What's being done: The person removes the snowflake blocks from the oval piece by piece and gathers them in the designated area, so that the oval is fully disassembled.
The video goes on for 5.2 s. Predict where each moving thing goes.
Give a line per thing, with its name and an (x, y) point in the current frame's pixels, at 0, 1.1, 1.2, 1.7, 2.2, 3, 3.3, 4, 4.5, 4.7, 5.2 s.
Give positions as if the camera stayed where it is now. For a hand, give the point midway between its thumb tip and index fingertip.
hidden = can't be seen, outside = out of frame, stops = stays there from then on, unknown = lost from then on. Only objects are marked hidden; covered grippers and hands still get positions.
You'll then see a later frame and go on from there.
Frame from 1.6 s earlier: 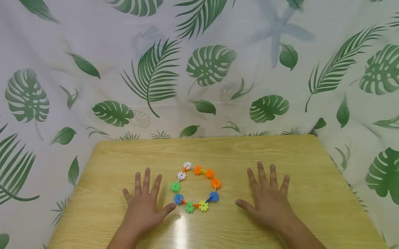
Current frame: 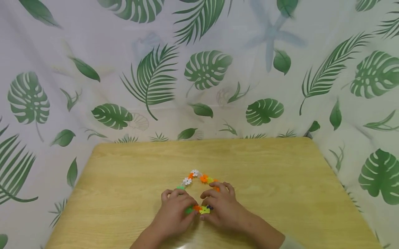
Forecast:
multicolored snowflake block oval chain: (196, 192) (195, 189) (196, 189) (198, 187) (198, 188) (199, 191) (205, 193) (206, 202) (207, 205) stops
yellow snowflake block: (204, 210) hidden hidden (203, 180) (204, 181) (207, 181) (219, 175) (213, 177) (211, 180) (209, 181) (208, 181)
dark blue snowflake block: (209, 207) hidden hidden hidden hidden hidden (225, 179) (219, 179) (217, 182) (216, 183) (215, 184)
left hand: (204, 202) (202, 180) (202, 180) (207, 177) (209, 177) (210, 178) (205, 174) (199, 174) (201, 172) (206, 174) (212, 177)
right hand: (208, 205) (205, 183) (206, 182) (209, 176) (211, 175) (213, 175) (222, 169) (218, 171) (216, 174) (215, 175) (213, 176)

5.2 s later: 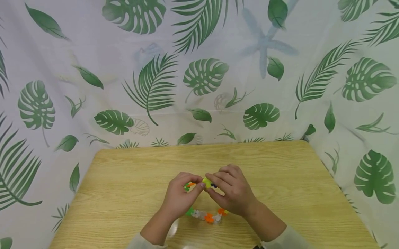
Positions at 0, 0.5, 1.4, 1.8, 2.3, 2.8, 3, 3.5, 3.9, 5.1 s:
multicolored snowflake block oval chain: (206, 207) (207, 206) (214, 203) stops
yellow snowflake block: (206, 183) (205, 182) (194, 179) (180, 180) (164, 183) (155, 185) stops
dark blue snowflake block: (213, 185) (213, 184) (221, 182) (222, 182) (222, 183) (221, 184) stops
light blue snowflake block: hidden (222, 184) (230, 183) (232, 184) (232, 184) (231, 186) (231, 187) stops
left hand: (211, 178) (209, 178) (198, 175) (185, 175) (170, 177) (163, 178) (162, 177) (162, 177) (161, 177) (179, 171)
right hand: (212, 178) (216, 180) (223, 180) (224, 179) (225, 180) (224, 181) stops

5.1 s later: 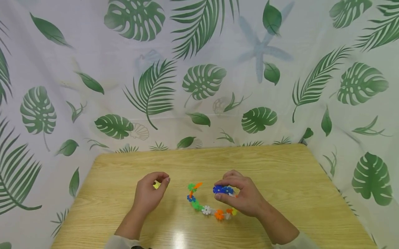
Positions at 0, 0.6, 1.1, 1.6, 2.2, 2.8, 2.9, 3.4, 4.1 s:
multicolored snowflake block oval chain: (213, 205) (209, 207) (210, 212) (208, 212) (207, 213) (207, 211) (211, 206) stops
dark blue snowflake block: (218, 190) (213, 191) (211, 192) (207, 187) (206, 187) (194, 181) (187, 178) (174, 177) (156, 179)
light blue snowflake block: (228, 192) (224, 192) (221, 193) (216, 187) (214, 186) (218, 184) (223, 181) stops
white snowflake block: hidden hidden hidden (221, 192) (220, 192) (224, 188) (229, 186) stops
left hand: (178, 174) (209, 187) unknown
right hand: (221, 186) (216, 187) (213, 189) (214, 184) (217, 181) (221, 179) (225, 176) (228, 176) (228, 176)

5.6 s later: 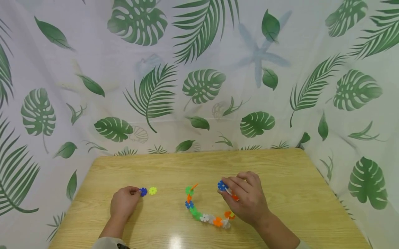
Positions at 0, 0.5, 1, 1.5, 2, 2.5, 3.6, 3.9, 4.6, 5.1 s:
multicolored snowflake block oval chain: (211, 211) (211, 211) (211, 211) (210, 212) (206, 215) (208, 219) (210, 211) (210, 212) (209, 211) (216, 207)
light blue snowflake block: (222, 186) (222, 186) (221, 187) (220, 188) (215, 190) (212, 194) (210, 193) (210, 192) (206, 192) (178, 171)
white snowflake block: (228, 191) (228, 191) (227, 192) (226, 193) (221, 195) (218, 199) (216, 195) (216, 194) (213, 194) (224, 189)
left hand: (151, 185) (150, 185) (157, 176) (178, 173) (196, 182) (214, 188) (213, 187) (213, 186) (209, 187) (184, 171)
right hand: (225, 181) (225, 181) (224, 181) (223, 183) (218, 185) (216, 187) (217, 190) (218, 189) (215, 190) (226, 186)

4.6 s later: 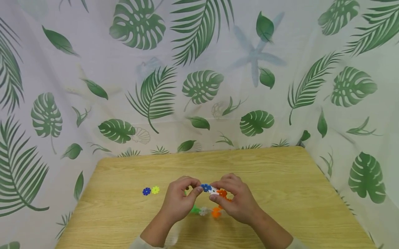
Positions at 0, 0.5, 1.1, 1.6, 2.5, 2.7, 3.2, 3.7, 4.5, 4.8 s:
multicolored snowflake block oval chain: (209, 207) (216, 204) (218, 202) (219, 202) (217, 200) (216, 200) (218, 201) (218, 202) (213, 202) (213, 204)
light blue snowflake block: (206, 188) (178, 168) (152, 174) (140, 184) (137, 192) stops
white snowflake block: (213, 191) (224, 186) (228, 185) (228, 185) (225, 185) (224, 186) (225, 186) (223, 187) (214, 189) (212, 192)
left hand: (209, 184) (184, 169) (160, 173) (148, 178) (145, 186) (145, 186) (146, 185) (163, 177) (207, 183) (215, 185)
right hand: (215, 186) (225, 183) (229, 182) (229, 183) (226, 183) (226, 183) (227, 182) (225, 183) (217, 185) (215, 187)

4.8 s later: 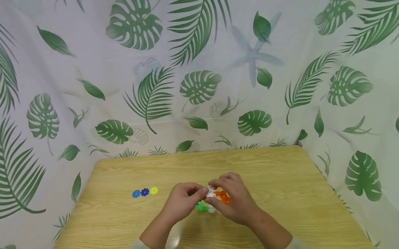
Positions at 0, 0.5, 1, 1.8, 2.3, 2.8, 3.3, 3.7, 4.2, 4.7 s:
white snowflake block: (210, 192) (205, 192) (205, 193) (204, 193) (178, 180) (163, 183) (145, 182) (133, 184) (128, 186) (126, 192)
left hand: (213, 185) (210, 186) (209, 186) (207, 188) (185, 176) (171, 178) (153, 176) (142, 177) (137, 181) (136, 186)
right hand: (213, 187) (216, 188) (217, 189) (218, 189) (230, 183) (231, 184) stops

